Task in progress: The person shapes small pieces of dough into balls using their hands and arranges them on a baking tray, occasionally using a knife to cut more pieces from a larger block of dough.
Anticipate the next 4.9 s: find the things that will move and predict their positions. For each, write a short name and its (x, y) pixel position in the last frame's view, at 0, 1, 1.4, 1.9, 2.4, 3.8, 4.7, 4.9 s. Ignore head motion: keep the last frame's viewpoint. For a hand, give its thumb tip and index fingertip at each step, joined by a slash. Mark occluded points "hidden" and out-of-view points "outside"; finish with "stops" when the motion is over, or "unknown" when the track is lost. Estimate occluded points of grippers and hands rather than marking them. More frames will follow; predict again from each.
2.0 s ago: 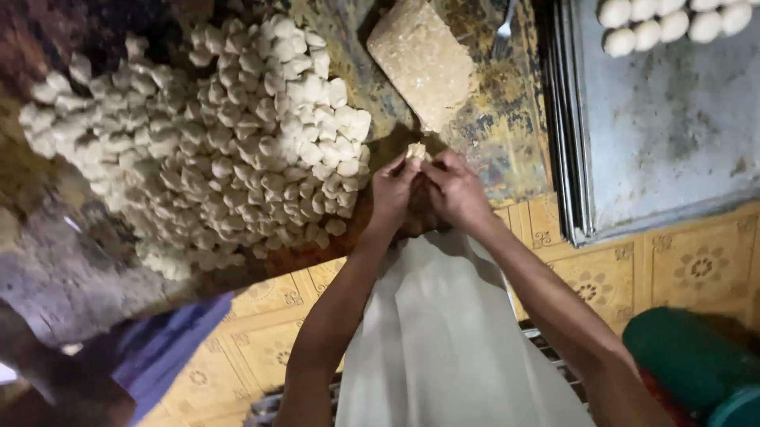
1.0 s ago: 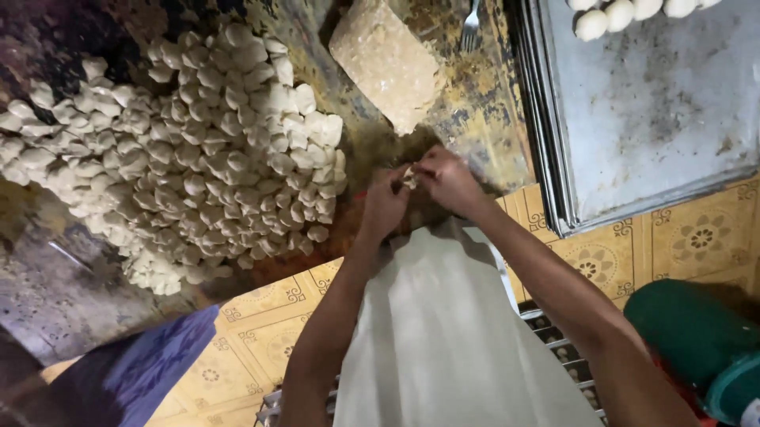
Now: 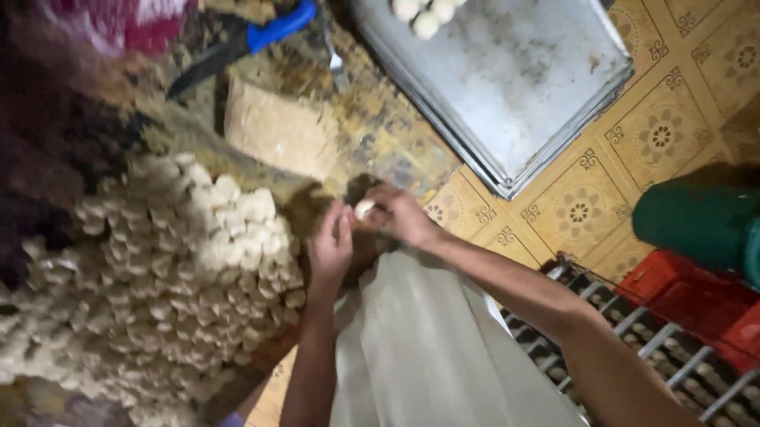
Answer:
small dough ball: (365, 210) hidden hidden hidden outside hidden hidden hidden
small dough ball: hidden hidden hidden (348, 248) (337, 189) (366, 213) (460, 65) (460, 72)
left hand: (346, 220)/(342, 201) (255, 217)/(264, 225) (213, 215)/(197, 211) (339, 257)/(333, 250) (328, 202)/(325, 196) (365, 239)/(349, 212) (338, 236)/(337, 223) (266, 253)/(261, 240)
right hand: (367, 209)/(367, 201) (489, 64)/(483, 65) (353, 198)/(348, 192) (318, 165)/(327, 166) (336, 205)/(324, 200) (355, 222)/(350, 215) (445, 89)/(446, 73) (445, 97)/(439, 88)

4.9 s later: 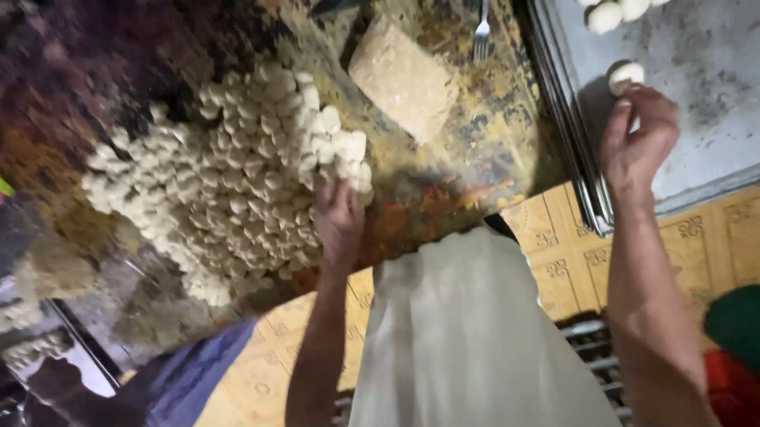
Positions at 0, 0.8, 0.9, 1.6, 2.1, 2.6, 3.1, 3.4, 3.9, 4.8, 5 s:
small dough ball: hidden (397, 219) (405, 220) (430, 177) (420, 183) (442, 190) (437, 191) (459, 186) (641, 96) (636, 110) (636, 110)
small dough ball: hidden hidden hidden hidden hidden hidden hidden hidden (461, 204) (394, 207) (415, 173)
left hand: (352, 190)/(351, 177) (394, 223)/(389, 209) (403, 222)/(399, 212) (423, 184)/(419, 168) (421, 188)/(417, 175) (435, 189)/(438, 179) (392, 189)/(389, 178) (350, 173)/(349, 168) (460, 209)/(459, 195) (392, 205)/(390, 201) (414, 178)/(414, 175)
right hand: (614, 103)/(608, 90) (413, 149)/(415, 146) (418, 149)/(420, 146) (435, 172)/(433, 154) (419, 201)/(410, 185) (441, 188)/(441, 181) (433, 189)/(436, 174) (452, 191)/(459, 180) (646, 116)/(651, 98) (408, 159)/(414, 160) (427, 174)/(425, 170)

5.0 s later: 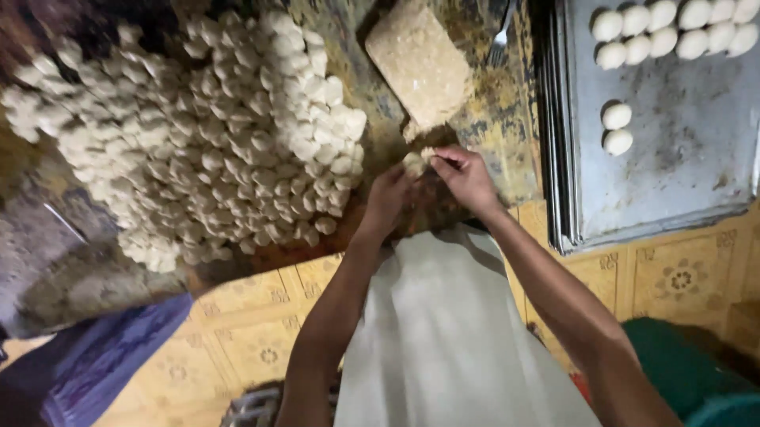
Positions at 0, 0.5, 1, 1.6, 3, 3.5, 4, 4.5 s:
small dough ball: (413, 165) (430, 178) (429, 189) (440, 193) (648, 112) stops
small dough ball: hidden hidden hidden hidden (423, 191) (392, 196) (435, 160) (434, 178)
left hand: (417, 168)/(414, 166) (437, 179)/(436, 166) (435, 192)/(434, 176) (448, 218)/(448, 184) (424, 201)/(420, 188) (393, 193)/(389, 188) (431, 162)/(424, 154) (431, 188)/(430, 175)
right hand: (430, 165)/(429, 161) (442, 181)/(441, 165) (441, 188)/(438, 181) (442, 190)/(442, 180) (500, 150)/(500, 140) (423, 141)/(426, 141) (448, 185)/(438, 160) (434, 183)/(435, 168)

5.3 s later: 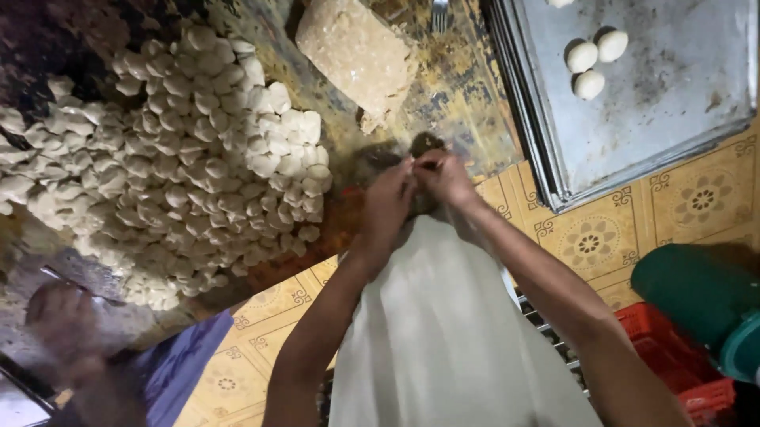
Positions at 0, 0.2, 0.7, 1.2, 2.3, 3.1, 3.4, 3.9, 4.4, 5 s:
small dough ball: (413, 170) (411, 179) (470, 154) (616, 70) (615, 79) stops
small dough ball: hidden hidden hidden (393, 180) (396, 142) (401, 169) (403, 169) (416, 178) (488, 137) (646, 41)
left hand: (414, 183)/(411, 164) (410, 204)/(403, 170) (293, 212)/(291, 198) (411, 191)/(405, 171) (393, 150)/(387, 144) (401, 177)/(399, 164) (408, 178)/(413, 174) (423, 200)/(418, 172) (414, 181)/(414, 164) (332, 173)/(328, 165)
right hand: (413, 175)/(412, 167) (410, 178)/(408, 166) (483, 156)/(487, 146) (639, 91)/(631, 80) (410, 151)/(400, 139) (406, 184)/(398, 171) (421, 192)/(409, 180) (421, 179)/(415, 168) (501, 148)/(500, 150) (647, 70)/(629, 69)

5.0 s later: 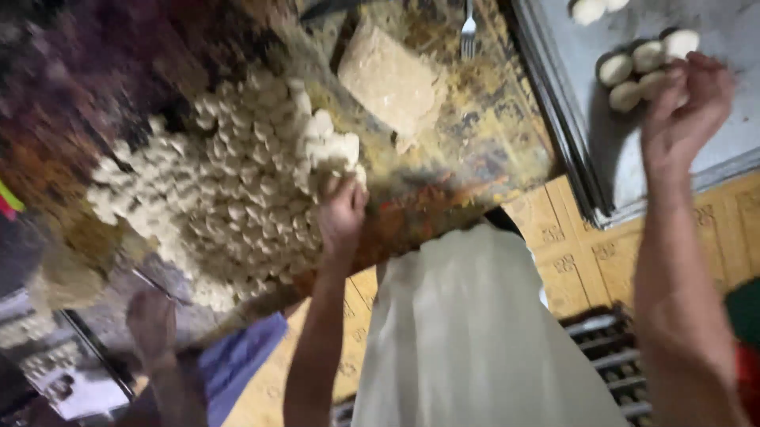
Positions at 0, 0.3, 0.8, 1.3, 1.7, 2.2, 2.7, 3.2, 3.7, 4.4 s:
small dough ball: hidden hidden (394, 212) (409, 158) (419, 190) (435, 188) (446, 195) (434, 205) (676, 71) (680, 77)
left hand: (361, 187)/(359, 179) (354, 182)/(354, 183) (390, 217)/(381, 203) (403, 169)/(401, 164) (413, 193)/(413, 177) (428, 197)/(429, 179) (442, 198)/(440, 182) (414, 181)/(412, 160) (437, 203)/(443, 193) (347, 196)/(341, 191)
right hand: (669, 73)/(654, 74) (449, 178)/(452, 182) (384, 154)/(382, 151) (417, 183)/(403, 166) (410, 192)/(402, 177) (436, 192)/(430, 185) (440, 196)/(438, 191) (441, 202)/(440, 195) (688, 75)/(694, 64) (407, 166)/(410, 151)

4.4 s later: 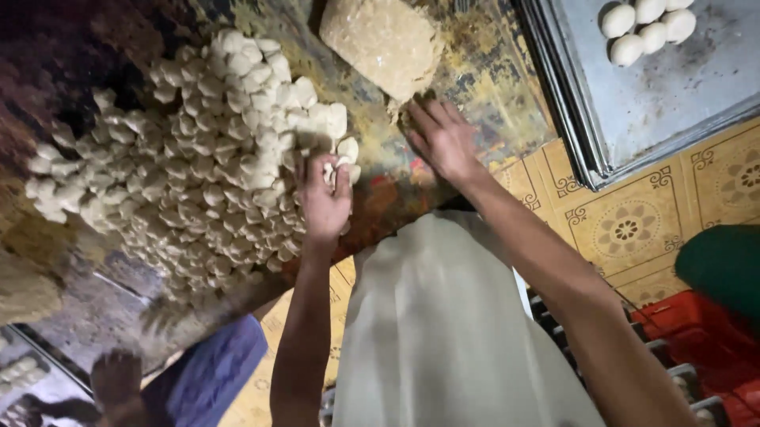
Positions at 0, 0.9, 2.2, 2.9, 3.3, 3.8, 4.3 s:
small dough ball: (334, 173) (413, 134) (457, 152) (618, 66) outside outside outside
left hand: (345, 166)/(338, 161) (412, 138)/(407, 131) (452, 169)/(452, 151) (439, 165)/(442, 148) (401, 154)/(401, 145) (395, 170)/(384, 163) (390, 180)/(392, 171)
right hand: (408, 130)/(411, 114) (435, 143)/(420, 133) (446, 156)/(447, 152) (611, 86)/(610, 84) outside (408, 139)/(412, 125) (404, 122)/(404, 119)

